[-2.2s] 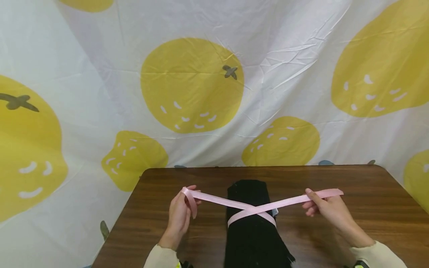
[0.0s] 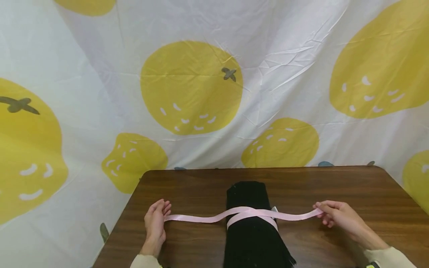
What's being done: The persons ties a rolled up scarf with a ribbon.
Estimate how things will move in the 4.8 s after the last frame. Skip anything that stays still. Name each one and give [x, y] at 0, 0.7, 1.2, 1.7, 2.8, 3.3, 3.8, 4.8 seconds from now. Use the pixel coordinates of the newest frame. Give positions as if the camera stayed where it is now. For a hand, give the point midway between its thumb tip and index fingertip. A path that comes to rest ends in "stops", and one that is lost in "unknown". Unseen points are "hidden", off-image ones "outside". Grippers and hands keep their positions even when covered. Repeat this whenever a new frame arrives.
left hand: [169, 196] [185, 190] [200, 187] [232, 198] [239, 208] [238, 207] [236, 206] [232, 210]
right hand: [310, 202] [298, 198] [281, 200] [265, 201] [259, 207] [260, 210] [260, 209] [264, 210]

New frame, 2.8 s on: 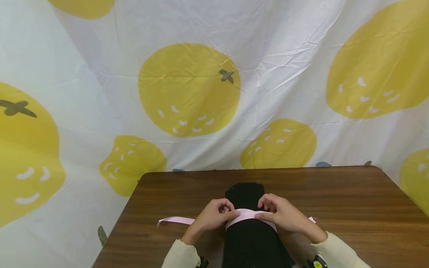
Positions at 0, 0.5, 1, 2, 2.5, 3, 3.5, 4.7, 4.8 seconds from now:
left hand: [237, 209] [237, 209] [234, 207] [231, 211] [229, 214] [227, 217] [228, 218] [228, 215] [228, 214]
right hand: [257, 208] [258, 211] [259, 210] [263, 211] [269, 214] [273, 217] [273, 219] [271, 215] [271, 215]

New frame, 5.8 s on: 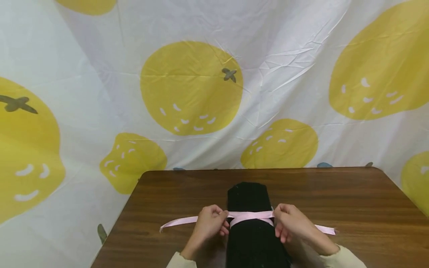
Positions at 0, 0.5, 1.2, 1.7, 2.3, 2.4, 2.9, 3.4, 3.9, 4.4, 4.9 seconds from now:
left hand: [229, 210] [227, 204] [223, 197] [225, 195] [228, 196] [229, 196] [234, 194] [238, 192] [244, 193] [249, 195] [247, 194]
right hand: [271, 211] [271, 208] [271, 200] [275, 197] [269, 195] [265, 194] [258, 192] [253, 195] [251, 195] stops

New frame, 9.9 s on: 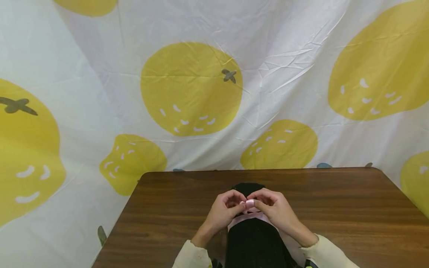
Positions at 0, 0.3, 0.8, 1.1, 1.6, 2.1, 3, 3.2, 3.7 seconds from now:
left hand: [248, 199] [247, 198] [247, 197] [246, 197] [245, 197] [243, 197] [239, 195] stops
right hand: [250, 196] [251, 196] [251, 196] [253, 195] [252, 200] [257, 199] [264, 195] [265, 195] [269, 193]

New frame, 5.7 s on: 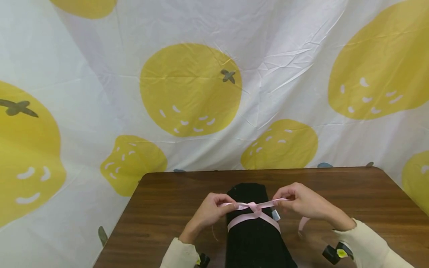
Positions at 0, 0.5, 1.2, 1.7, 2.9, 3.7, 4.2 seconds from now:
pink satin ribbon: [254, 208] [254, 207] [253, 208] [254, 208] [252, 210] [251, 215] [252, 216]
left hand: [239, 203] [237, 201] [234, 200] [232, 201] [224, 204] [218, 208] [217, 214]
right hand: [273, 201] [274, 200] [277, 201] [280, 203] [287, 206] [294, 211] [295, 216]

